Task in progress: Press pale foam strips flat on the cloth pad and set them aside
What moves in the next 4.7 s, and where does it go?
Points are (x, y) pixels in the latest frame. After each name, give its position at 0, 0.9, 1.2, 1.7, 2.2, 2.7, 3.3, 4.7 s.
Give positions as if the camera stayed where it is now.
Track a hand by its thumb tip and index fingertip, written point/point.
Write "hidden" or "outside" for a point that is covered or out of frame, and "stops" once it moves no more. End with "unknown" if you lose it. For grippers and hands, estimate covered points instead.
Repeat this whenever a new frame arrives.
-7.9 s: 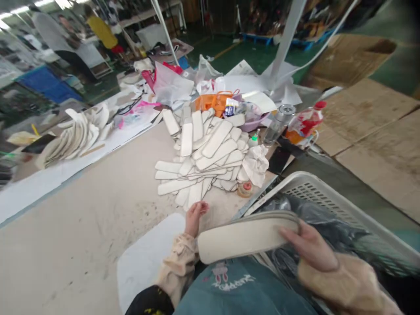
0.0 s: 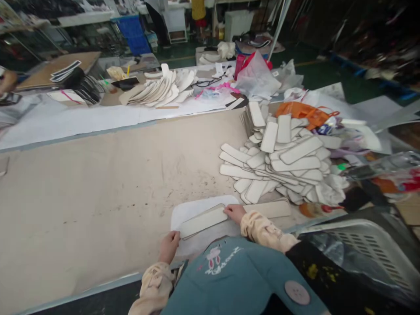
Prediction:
pale foam strip: (204, 222) (205, 220) (204, 221) (204, 220) (204, 220) (204, 220) (203, 220) (213, 213)
right hand: (225, 210)/(226, 213) (223, 207)/(225, 210) (223, 207)/(225, 210) (223, 207)/(225, 210) (223, 207)/(226, 210) (224, 207)/(226, 210) (222, 208)/(226, 211) (218, 222)/(215, 203)

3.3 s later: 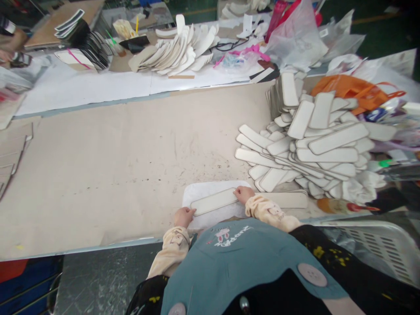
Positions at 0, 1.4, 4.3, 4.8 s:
pale foam strip: (214, 201) (327, 103) stops
right hand: (235, 192)/(238, 196) (230, 206)/(229, 187) unknown

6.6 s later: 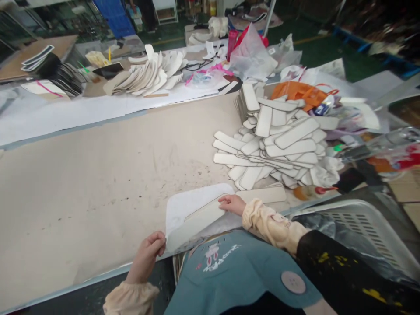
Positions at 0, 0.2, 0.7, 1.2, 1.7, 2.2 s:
pale foam strip: (195, 225) (204, 218) (209, 212) stops
left hand: (168, 238)/(166, 246) (181, 231)/(179, 238) (185, 223)/(187, 227) (187, 222)/(188, 226) stops
right hand: (219, 208)/(218, 204) (226, 204)/(227, 201) (227, 199)/(229, 197) stops

